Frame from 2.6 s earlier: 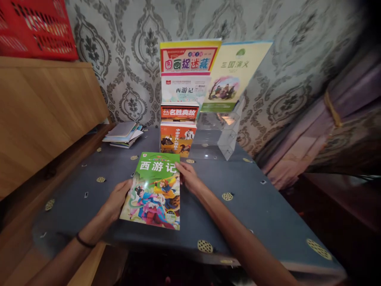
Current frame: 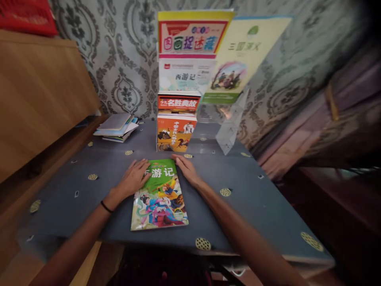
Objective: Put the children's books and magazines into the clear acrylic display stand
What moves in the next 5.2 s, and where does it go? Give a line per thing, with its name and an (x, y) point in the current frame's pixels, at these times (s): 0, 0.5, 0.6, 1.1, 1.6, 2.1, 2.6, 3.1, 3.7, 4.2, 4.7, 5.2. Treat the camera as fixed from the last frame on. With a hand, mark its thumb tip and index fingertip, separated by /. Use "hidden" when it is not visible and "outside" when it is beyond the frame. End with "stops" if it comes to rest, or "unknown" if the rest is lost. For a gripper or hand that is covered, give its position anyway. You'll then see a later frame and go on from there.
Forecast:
left hand: (150, 173)/(151, 165) (172, 172)/(176, 164) (173, 171)/(176, 164) (175, 176)/(178, 169) (177, 183)/(180, 178) (179, 200)/(184, 195) (182, 221)/(188, 214) (178, 231)/(189, 225) (137, 169)/(145, 163) (138, 171)/(146, 165) stops
right hand: (175, 158)/(170, 155) (179, 153)/(172, 151) (180, 153)/(172, 151) (180, 153)/(171, 153) (180, 155)/(170, 155) (180, 155)/(170, 155) (180, 156)/(169, 156) (178, 157)/(169, 158) (143, 184)/(140, 179) (129, 221)/(126, 202) (136, 214)/(134, 208) (146, 211)/(143, 200)

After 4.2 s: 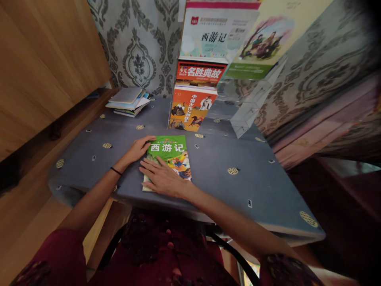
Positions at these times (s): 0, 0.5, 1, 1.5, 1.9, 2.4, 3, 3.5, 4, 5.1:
green Journey to the West picture book: (167, 161) (167, 163) (168, 162) (167, 163) (167, 164) (167, 163) (168, 162) (167, 163) (169, 164) (184, 137)
left hand: (150, 143)/(157, 139) (150, 144)/(157, 140) (150, 144)/(157, 140) (151, 144)/(157, 140) (151, 144)/(157, 140) (149, 146)/(158, 143) (154, 149)/(158, 143) (159, 167)/(156, 152) (151, 153)/(148, 148) (161, 128)/(160, 119)
right hand: (141, 183)/(138, 169) (148, 178)/(146, 174) (157, 177)/(154, 168) (168, 163)/(166, 151) (172, 144)/(172, 136) (173, 145)/(175, 136) (174, 169)/(178, 153) (174, 174)/(179, 154) (176, 173)/(180, 154) (209, 139)/(203, 130)

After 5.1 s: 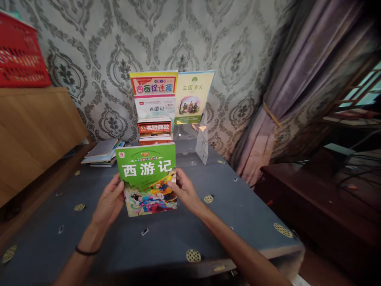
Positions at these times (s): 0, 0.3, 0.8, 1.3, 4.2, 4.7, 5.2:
green Journey to the West picture book: (149, 182) (148, 193) (146, 194) (151, 194) (197, 108) (195, 114) (194, 117)
left hand: (126, 180)/(128, 170) (126, 189)/(131, 184) (121, 198)/(121, 190) (127, 193)/(129, 183) (180, 108)/(182, 102) (180, 105)/(179, 87) (181, 93)/(182, 93)
right hand: (167, 180)/(165, 171) (169, 194)/(166, 189) (171, 196)/(166, 187) (181, 189)/(176, 187) (214, 103)/(211, 97) unknown

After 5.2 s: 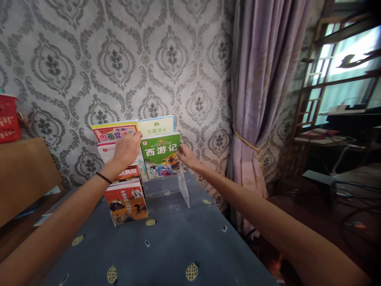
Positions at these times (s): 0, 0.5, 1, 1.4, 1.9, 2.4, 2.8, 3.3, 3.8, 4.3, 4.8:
plain grey notebook: (70, 198) (70, 198) (70, 198) (70, 198) (70, 198) (70, 198) (70, 198) (70, 198) (68, 199) (61, 216) (76, 253)
left hand: (139, 140)/(142, 138) (142, 141)/(143, 142) (143, 141)/(146, 140) (143, 141)/(149, 139) (144, 143)/(149, 138) (145, 146)/(149, 141) (143, 176)/(149, 169) (66, 211)/(66, 207) (76, 209)/(75, 204) (55, 227)/(61, 226) (60, 257)/(54, 245)
right hand: (175, 152)/(174, 149) (176, 151)/(174, 149) (175, 151)/(175, 150) (175, 153)/(175, 150) (175, 155)/(177, 151) (176, 157)/(178, 153) (176, 182)/(180, 183) (138, 258)/(145, 269) outside (88, 282)/outside (88, 283)/outside

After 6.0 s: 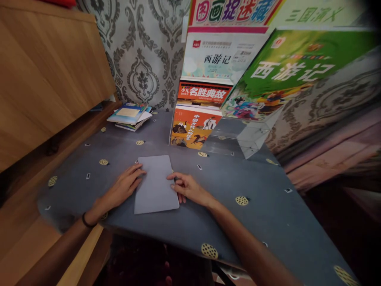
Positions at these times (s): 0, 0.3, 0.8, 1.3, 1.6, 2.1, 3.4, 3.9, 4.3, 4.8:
left hand: (140, 178)/(146, 173) (143, 175)/(146, 170) (138, 178)/(143, 173) (140, 176)/(144, 173) (140, 176)/(144, 174) (135, 162)/(142, 156) (137, 163)/(142, 158) (144, 167)/(146, 161) (163, 169)/(166, 162) (168, 193)/(177, 187)
right hand: (168, 185)/(166, 181) (169, 184)/(165, 187) (130, 177)/(130, 167) (140, 176)/(143, 162) (156, 173)/(158, 160) (160, 174)/(161, 161) (139, 226)/(118, 222) (172, 161)/(164, 155) stops

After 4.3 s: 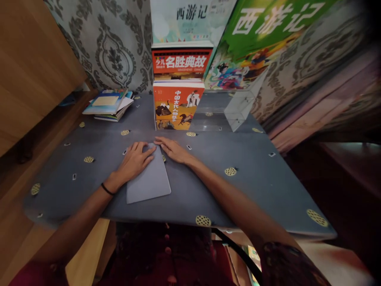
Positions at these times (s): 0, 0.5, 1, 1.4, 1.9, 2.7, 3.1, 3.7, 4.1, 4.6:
plain grey notebook: (147, 171) (147, 170) (147, 170) (147, 171) (146, 168) (155, 173) (154, 172) (155, 172) (153, 170) (152, 170)
left hand: (152, 157)/(156, 149) (160, 178)/(169, 171) (156, 191)/(165, 183) (133, 168)/(131, 154) (139, 160)/(136, 154) (132, 180)/(143, 178) (133, 177)/(137, 168) (146, 166)/(147, 154) (178, 187)/(182, 172) (177, 199)/(184, 197)
right hand: (160, 145)/(152, 138) (161, 148)/(152, 140) (158, 152)/(151, 144) (154, 157)/(149, 150) (153, 155)/(152, 139) (141, 169)/(137, 170) (123, 174)/(121, 161) (154, 144)/(147, 140) (153, 143)/(147, 140) (153, 161)/(150, 148)

